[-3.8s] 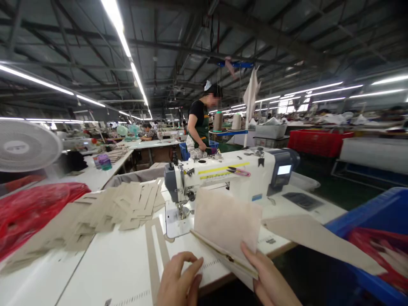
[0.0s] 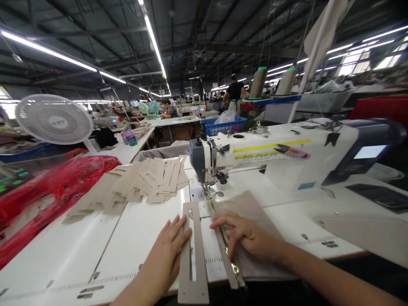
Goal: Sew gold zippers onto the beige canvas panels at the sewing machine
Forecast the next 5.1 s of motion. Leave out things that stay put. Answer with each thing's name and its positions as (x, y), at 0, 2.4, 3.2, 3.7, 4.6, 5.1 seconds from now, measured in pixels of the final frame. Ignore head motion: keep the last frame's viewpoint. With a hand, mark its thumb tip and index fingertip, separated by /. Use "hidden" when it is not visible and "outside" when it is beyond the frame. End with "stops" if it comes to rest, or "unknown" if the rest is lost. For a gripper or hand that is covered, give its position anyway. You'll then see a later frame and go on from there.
beige canvas panel with gold zipper: (249, 231) (248, 217) (240, 205) (239, 200) (240, 204) (239, 198)
beige slotted strip: (193, 248) (236, 202) (214, 191) (209, 182) (215, 192) (213, 191)
right hand: (228, 230)/(222, 252) (219, 216)/(215, 203) (222, 212)/(210, 193) (223, 214)/(210, 195) (221, 211)/(210, 197) (216, 203)/(208, 196)

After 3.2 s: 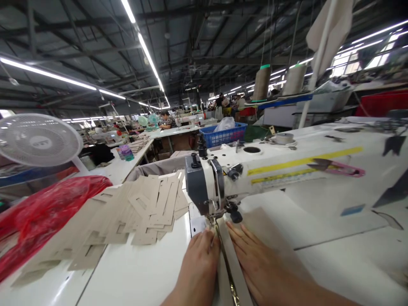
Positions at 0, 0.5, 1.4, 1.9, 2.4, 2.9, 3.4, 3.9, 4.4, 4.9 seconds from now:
beige canvas panel with gold zipper: (265, 251) (261, 242) (264, 247) (261, 237) (258, 251) (261, 247) (253, 235) (253, 225) (250, 222) (255, 225)
beige slotted strip: (229, 276) (229, 268) (230, 276) (223, 255) (221, 252) (221, 245) (218, 234) (218, 226) (215, 229) (216, 230)
left hand: (214, 251)/(224, 238) (215, 250)/(225, 236) (214, 246)/(224, 237) (212, 248)/(221, 236) (211, 258)/(224, 250) (213, 259)/(222, 253) (209, 243)/(217, 239) (207, 243)/(217, 240) (217, 263)/(212, 256) (221, 275)/(224, 259)
right hand: (238, 261)/(218, 232) (240, 263)/(218, 233) (237, 259)/(219, 233) (228, 247)/(215, 234) (242, 293)/(221, 283) (236, 294)/(224, 297) (229, 268)/(223, 274) (225, 253)/(217, 249) (223, 234)/(216, 237) (223, 238)/(218, 243)

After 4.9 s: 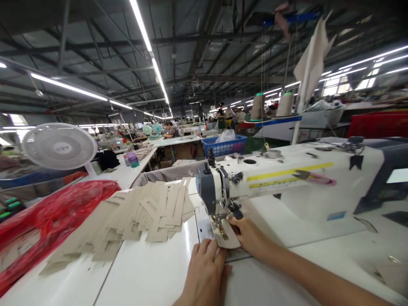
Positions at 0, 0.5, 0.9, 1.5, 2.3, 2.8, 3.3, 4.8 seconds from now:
beige canvas panel with gold zipper: (255, 225) (254, 227) (255, 224) (251, 226) (250, 217) (248, 215) (248, 213) (262, 235)
left hand: (227, 269)/(229, 255) (230, 266)/(224, 268) (227, 265)/(227, 267) (223, 264)/(233, 256) (220, 239)/(226, 235) (219, 236)/(224, 239) (218, 233)/(221, 237) (224, 235)/(231, 257)
right hand: (228, 236)/(224, 240) (226, 229)/(222, 235) (227, 211)/(222, 222) (242, 262)/(232, 262) (236, 242)/(226, 240) (229, 230)/(217, 230) (227, 227)/(221, 233) (225, 245)/(224, 280)

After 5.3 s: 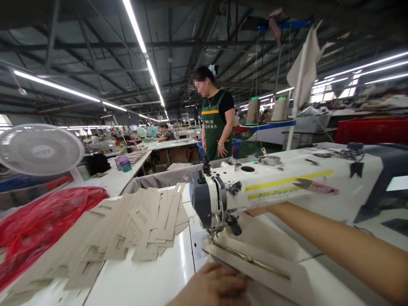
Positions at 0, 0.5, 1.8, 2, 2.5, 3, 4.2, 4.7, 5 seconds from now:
beige canvas panel with gold zipper: (258, 247) (255, 271) (261, 296) (254, 292) (252, 285) (252, 288) (251, 297) (270, 282) (264, 281)
beige slotted strip: (254, 263) (243, 240) (253, 234) (249, 230) (249, 231) (248, 229) (249, 264) (235, 267) (228, 286)
left hand: outside (225, 278)/(232, 272) (215, 248)/(219, 249) (215, 243)/(217, 247) (213, 243)/(215, 246) (210, 242)/(215, 249) (223, 256)/(228, 260) (216, 270)/(223, 273) (217, 300)/(231, 302)

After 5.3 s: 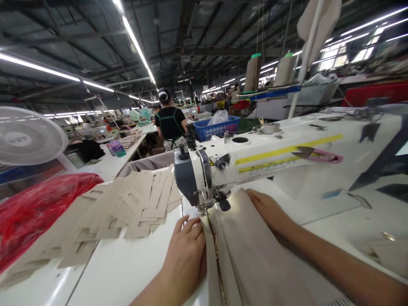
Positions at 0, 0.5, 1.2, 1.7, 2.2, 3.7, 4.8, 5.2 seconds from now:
beige canvas panel with gold zipper: (258, 255) (257, 260) (254, 256) (253, 254) (244, 237) (238, 218) (240, 223) (238, 217)
beige slotted strip: (217, 259) (221, 263) (220, 267) (224, 265) (219, 261) (213, 235) (209, 226) (208, 218)
left hand: (205, 248)/(212, 242) (204, 237)/(208, 242) (208, 235)/(214, 228) (208, 232)/(215, 228) (211, 241)/(217, 241) (205, 234)/(213, 235) (206, 247)/(214, 246) (204, 236)/(214, 236)
right hand: (242, 191)/(237, 203) (240, 201)/(240, 205) (214, 232)/(207, 220) (215, 227)/(208, 220) (221, 238)/(213, 228) (213, 215)/(210, 215) (223, 250)/(211, 249) (221, 243)/(206, 235)

